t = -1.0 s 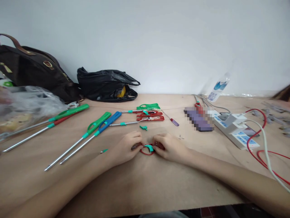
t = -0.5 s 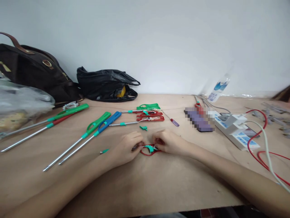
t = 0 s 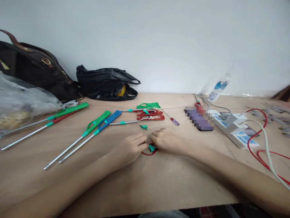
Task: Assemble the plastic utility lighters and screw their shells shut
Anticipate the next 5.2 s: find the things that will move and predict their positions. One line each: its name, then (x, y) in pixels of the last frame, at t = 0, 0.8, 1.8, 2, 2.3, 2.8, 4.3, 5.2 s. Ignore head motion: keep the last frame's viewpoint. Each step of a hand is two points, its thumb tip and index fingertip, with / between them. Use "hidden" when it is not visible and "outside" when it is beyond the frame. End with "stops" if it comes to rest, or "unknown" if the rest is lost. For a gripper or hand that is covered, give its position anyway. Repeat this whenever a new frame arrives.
left hand: (146, 144)/(143, 152) (145, 144)/(144, 153) (139, 144)/(147, 148) (137, 141)/(147, 147) (138, 140)/(147, 144) (137, 141)/(140, 144) (136, 136)/(138, 138) (136, 133)/(139, 131)
right hand: (154, 141)/(155, 144) (156, 146)/(156, 142) (159, 148)/(158, 149) (158, 146)/(158, 148) (158, 146)/(159, 150) (160, 140)/(159, 144) (162, 119)/(162, 120) (167, 107)/(166, 110)

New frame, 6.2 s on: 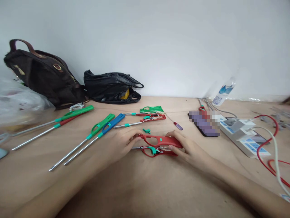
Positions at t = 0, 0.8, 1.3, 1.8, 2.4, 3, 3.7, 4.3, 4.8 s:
red plastic shell half: (161, 141) (159, 149) stops
left hand: (140, 136)/(144, 137) (140, 146)/(141, 150) (140, 147)/(140, 151) (139, 147)/(139, 150) (139, 147)/(138, 151) (139, 147)/(139, 151) (139, 147)/(139, 150) (143, 152)/(141, 153) (140, 144)/(145, 148)
right hand: (169, 146)/(166, 141) (167, 155)/(165, 149) (167, 155)/(165, 149) (167, 155)/(165, 149) (167, 154)/(165, 149) (166, 154)/(165, 149) (167, 154)/(166, 149) (170, 152)/(169, 151) (171, 149)/(166, 148)

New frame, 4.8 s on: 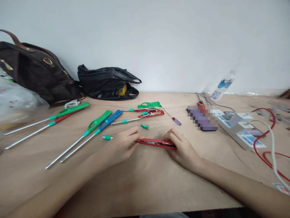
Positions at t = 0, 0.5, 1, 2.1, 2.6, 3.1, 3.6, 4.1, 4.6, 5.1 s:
left hand: (137, 140)/(143, 144) (138, 139)/(143, 141) (139, 140)/(145, 141) (141, 145)/(143, 147) (140, 143)/(142, 147) (141, 144)/(144, 145) (141, 146)/(143, 144) (141, 147)/(143, 144) (140, 143)/(142, 147) (139, 144)/(142, 146)
right hand: (169, 145)/(164, 143) (163, 147)/(164, 144) (165, 146)/(166, 145) (162, 147)/(162, 146) (161, 150)/(158, 143) (161, 147)/(158, 140) (161, 148)/(158, 141) (161, 149)/(158, 143) (160, 150)/(158, 143) (161, 147)/(161, 146)

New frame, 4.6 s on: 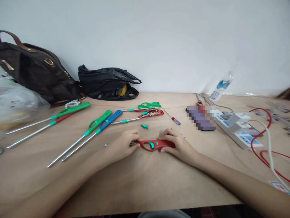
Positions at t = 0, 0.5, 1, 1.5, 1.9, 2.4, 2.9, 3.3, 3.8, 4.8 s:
red utility lighter body with metal tube: (149, 145) (149, 146) (148, 143) (150, 128) (146, 136) (146, 137) (146, 139) (144, 137) (142, 140) (141, 145)
red plastic shell half: (157, 144) (157, 145) (153, 143) (157, 130) (154, 136) (154, 138) (153, 139) (152, 138) (152, 139) (155, 145)
left hand: (140, 142)/(142, 146) (139, 143)/(141, 145) (136, 137)/(145, 139) (125, 124)/(127, 118) (140, 136)/(138, 134) (141, 137)/(141, 136) (141, 139)/(138, 142) (140, 138)/(138, 141) (141, 141)/(143, 138) (147, 147)/(157, 140)
right hand: (160, 149)/(157, 142) (161, 147)/(160, 145) (152, 148)/(153, 151) (163, 133)/(163, 135) (159, 138)/(159, 139) (159, 141)/(157, 141) (161, 140)/(157, 143) (155, 143)/(155, 141) (159, 139)/(158, 141) (187, 135)/(183, 138)

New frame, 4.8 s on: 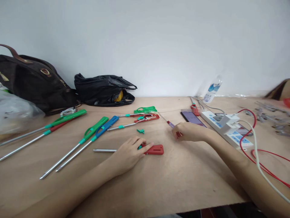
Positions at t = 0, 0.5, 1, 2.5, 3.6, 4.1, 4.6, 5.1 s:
red utility lighter body with metal tube: (137, 150) (135, 149) (132, 148) stops
left hand: (144, 152)/(153, 145) (144, 152)/(154, 144) (156, 149)/(157, 155) stops
right hand: (182, 139)/(179, 141) (180, 138)/(177, 141) (166, 143)/(166, 146) (161, 134)/(163, 134) (163, 141)/(161, 144) (159, 143)/(158, 146) (158, 144)/(158, 145) (157, 142)/(160, 144)

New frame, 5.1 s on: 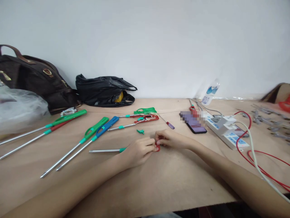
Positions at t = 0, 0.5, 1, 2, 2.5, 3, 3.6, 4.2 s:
small purple-handled screwdriver: (168, 124) (168, 122) (166, 124) (162, 130) (163, 132) stops
right hand: (157, 142)/(159, 144) (172, 122)/(175, 124) (171, 113)/(171, 113) (164, 123)/(163, 123) (158, 131)/(163, 132) (154, 128)/(158, 128) (159, 128)/(157, 130) (157, 128)/(161, 129)

